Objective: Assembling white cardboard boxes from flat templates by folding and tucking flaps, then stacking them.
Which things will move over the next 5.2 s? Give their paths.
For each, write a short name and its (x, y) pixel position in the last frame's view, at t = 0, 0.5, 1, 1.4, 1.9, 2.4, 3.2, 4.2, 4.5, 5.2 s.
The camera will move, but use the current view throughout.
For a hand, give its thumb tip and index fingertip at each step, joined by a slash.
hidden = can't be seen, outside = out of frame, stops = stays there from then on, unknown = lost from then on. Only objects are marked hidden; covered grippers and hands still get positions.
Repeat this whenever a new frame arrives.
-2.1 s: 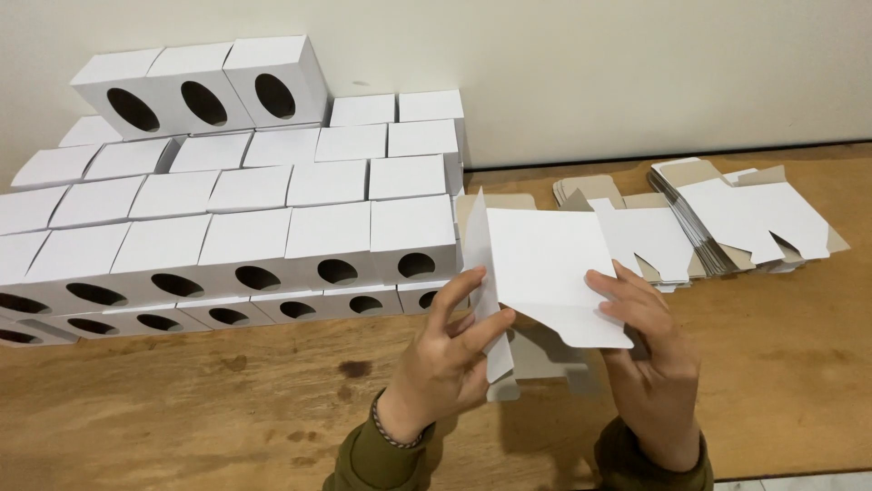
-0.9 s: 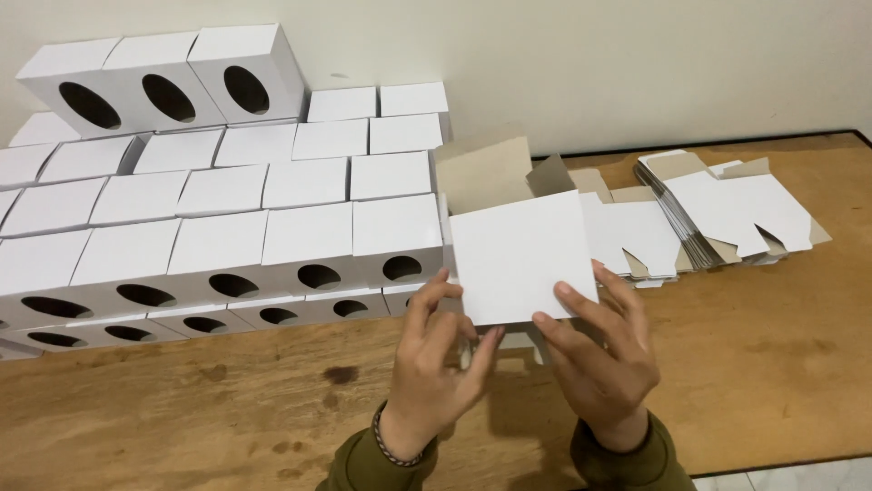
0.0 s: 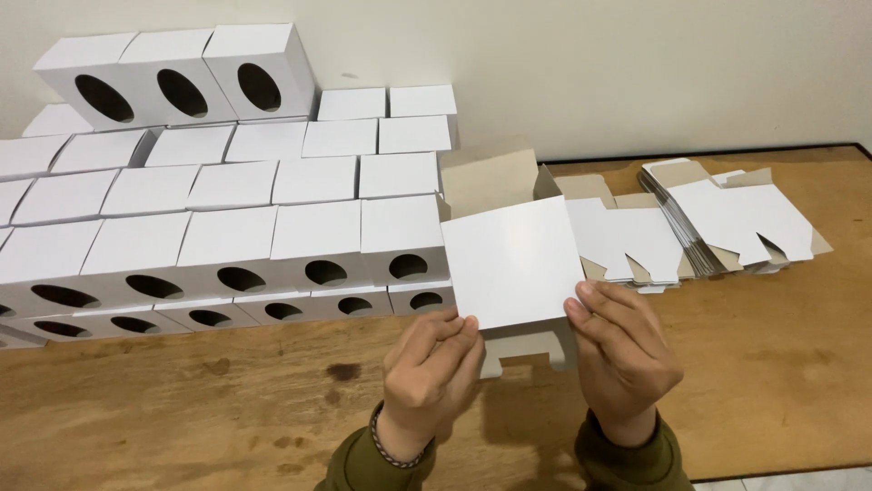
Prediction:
white cardboard box with oval window: (510, 262) (513, 266) (524, 278) (528, 294) (509, 291) (552, 293) (519, 264) (490, 245) (535, 262) (535, 289)
left hand: (476, 325)/(476, 325) (472, 314)/(468, 318) (513, 342)/(520, 332) (479, 357)/(538, 332) (481, 346)/(504, 311) (526, 364)/(566, 350) (507, 338)/(501, 327) (440, 309)/(442, 322) (479, 325)/(469, 332) (499, 338)/(471, 287)
right hand: (568, 303)/(571, 309) (569, 324)/(576, 286) (603, 348)/(575, 302) (602, 339)/(577, 319) (568, 340)/(545, 322) (589, 347)/(621, 307) (527, 323)/(517, 324) (555, 327)/(584, 285) (622, 326)/(627, 304) (542, 349)/(595, 335)

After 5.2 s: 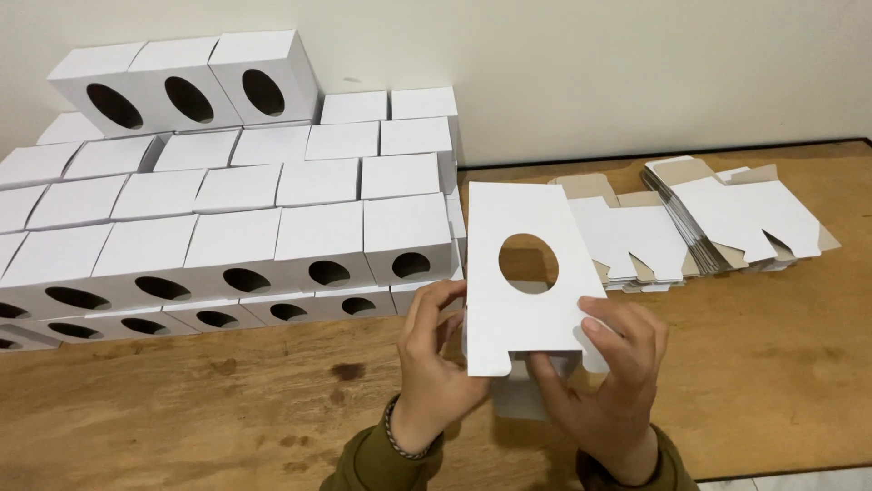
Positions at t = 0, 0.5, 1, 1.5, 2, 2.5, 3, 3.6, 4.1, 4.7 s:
white cardboard box with oval window: (531, 284) (505, 267) (523, 250) (512, 259) (509, 275) (564, 302) (522, 312) (517, 304) (516, 300) (530, 292)
left hand: (496, 333)/(469, 283) (451, 340)/(451, 316) (503, 344)/(489, 324) (534, 335)/(495, 290) (487, 328)/(453, 296) (534, 365)/(504, 307) (506, 308)/(483, 260) (497, 301)/(481, 257) (499, 306)/(478, 253) (511, 309)/(485, 251)
right hand: (539, 344)/(590, 328) (598, 330)/(559, 335) (580, 306)/(587, 286) (549, 326)/(540, 309) (562, 349)/(551, 342) (629, 413)/(609, 406) (559, 331)/(533, 316) (543, 310)/(541, 309) (534, 320)/(542, 309) (574, 298)/(550, 316)

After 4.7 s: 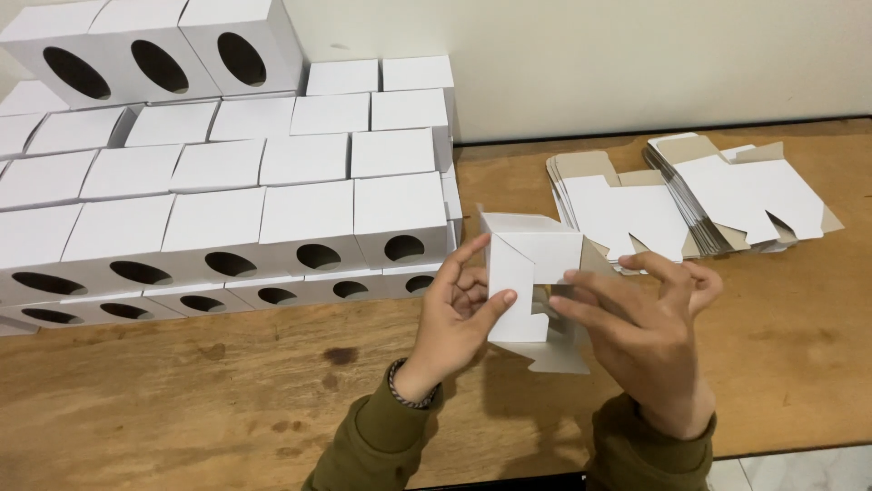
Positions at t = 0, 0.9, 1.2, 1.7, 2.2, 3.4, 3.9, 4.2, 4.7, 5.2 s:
white cardboard box with oval window: (531, 280) (512, 259) (516, 260) (523, 260) (539, 245) (503, 317) (506, 318) (507, 317) (516, 304) (543, 280)
left hand: (510, 297)/(484, 236) (502, 286)/(450, 226) (503, 290)/(457, 231) (514, 293)/(460, 239) (515, 310)/(470, 250) (456, 364)/(465, 307) (469, 369)/(468, 306) (466, 368)/(468, 308) (486, 338)/(473, 274) (527, 353)/(529, 312)
right hand: (579, 287)/(553, 307) (546, 282)/(548, 271) (560, 285)/(565, 276) (546, 275)/(570, 268) (549, 322)/(589, 241) (532, 329)/(520, 326) (517, 330)/(524, 302) (519, 316)/(526, 301) (542, 297)/(534, 266) (583, 323)/(611, 316)

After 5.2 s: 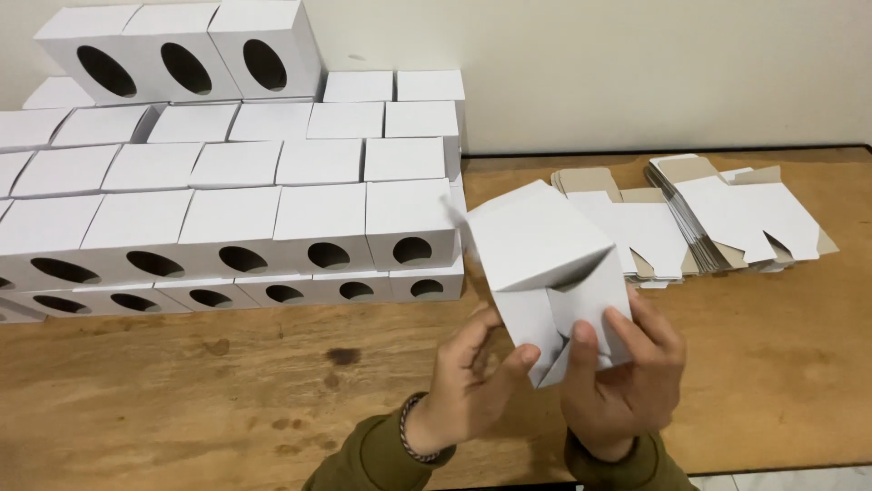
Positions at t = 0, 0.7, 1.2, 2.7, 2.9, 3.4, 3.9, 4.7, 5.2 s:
white cardboard box with oval window: (548, 280) (513, 260) (499, 257) (534, 259) (539, 239) (487, 266) (505, 306) (532, 310) (549, 300)
left hand: (531, 348)/(534, 310) (482, 328)/(498, 314) (479, 314)/(486, 308) (476, 307)/(488, 272) (458, 307)/(425, 223) (468, 348)/(411, 245) (472, 337)/(479, 288) (466, 287)/(475, 262) (509, 316)/(489, 248)
right hand: (585, 323)/(612, 317) (553, 339)/(589, 299) (542, 318)/(575, 287) (563, 337)/(616, 218) (531, 331)/(606, 228) (578, 327)/(556, 268) (563, 284)/(546, 269) (606, 289)/(605, 269) (614, 267)/(604, 278)

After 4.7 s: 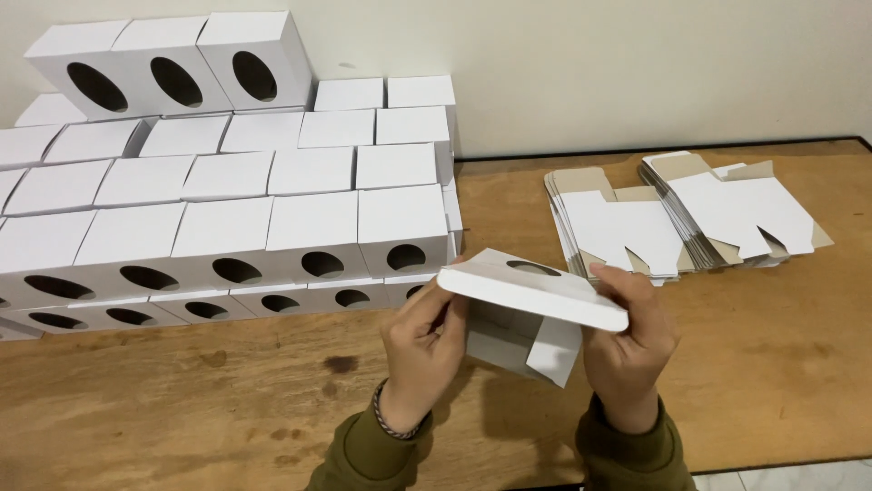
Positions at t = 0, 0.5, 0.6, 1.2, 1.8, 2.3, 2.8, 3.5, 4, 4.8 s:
white cardboard box with oval window: (525, 314) (539, 303) (536, 314) (516, 314) (509, 311) (495, 310) (497, 303) (506, 293) (515, 248) (463, 215)
left hand: (458, 293)/(466, 267) (501, 321)/(479, 253) (504, 391)/(481, 268) (484, 373)/(469, 266) (479, 369)/(470, 273) (470, 370)/(461, 278) (470, 350)/(466, 312) (475, 339)/(473, 322) (516, 364)/(454, 263) (441, 264)/(393, 215)
right hand: (599, 290)/(596, 271) (605, 268)/(596, 279) (603, 271)/(622, 315) (590, 342)/(574, 347) (550, 350)/(551, 343) (536, 357)/(536, 350) (516, 365)/(531, 338) (530, 338)/(545, 335) (487, 342)/(590, 233) (481, 286)/(518, 223)

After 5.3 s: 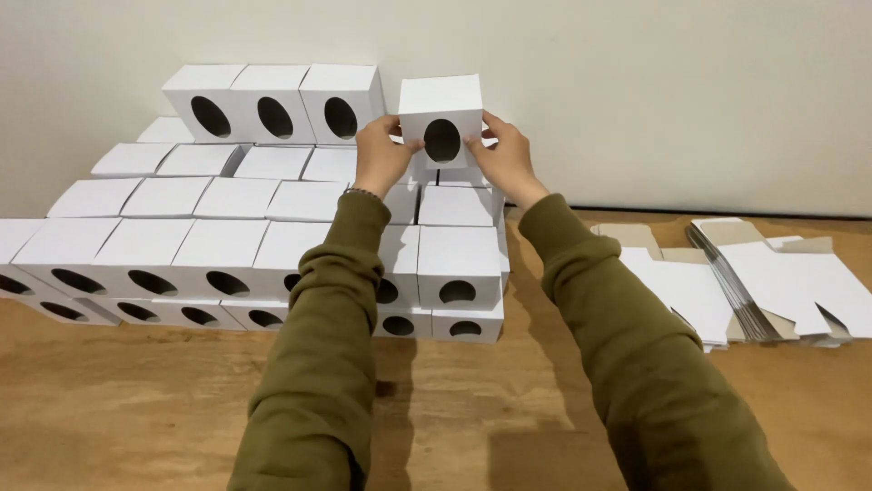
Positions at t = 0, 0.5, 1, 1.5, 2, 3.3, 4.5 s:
white cardboard box with oval window: (441, 123) (411, 114) stops
white cardboard box template with oval window: (668, 286) (668, 286) (668, 286) (668, 286) (661, 286) (541, 279) (538, 329)
left hand: (422, 144)/(407, 123) (389, 126)/(372, 117) (389, 124)/(372, 123) (613, 176)/(608, 172) (681, 333)/(651, 297) (526, 369)/(556, 309) (531, 416)/(507, 368)
right hand: (466, 135)/(482, 112) (425, 140)/(447, 103) (430, 145)/(453, 102) (664, 254)/(676, 241) (700, 327)/(720, 319) (563, 348)/(595, 338) (636, 393)/(693, 443)

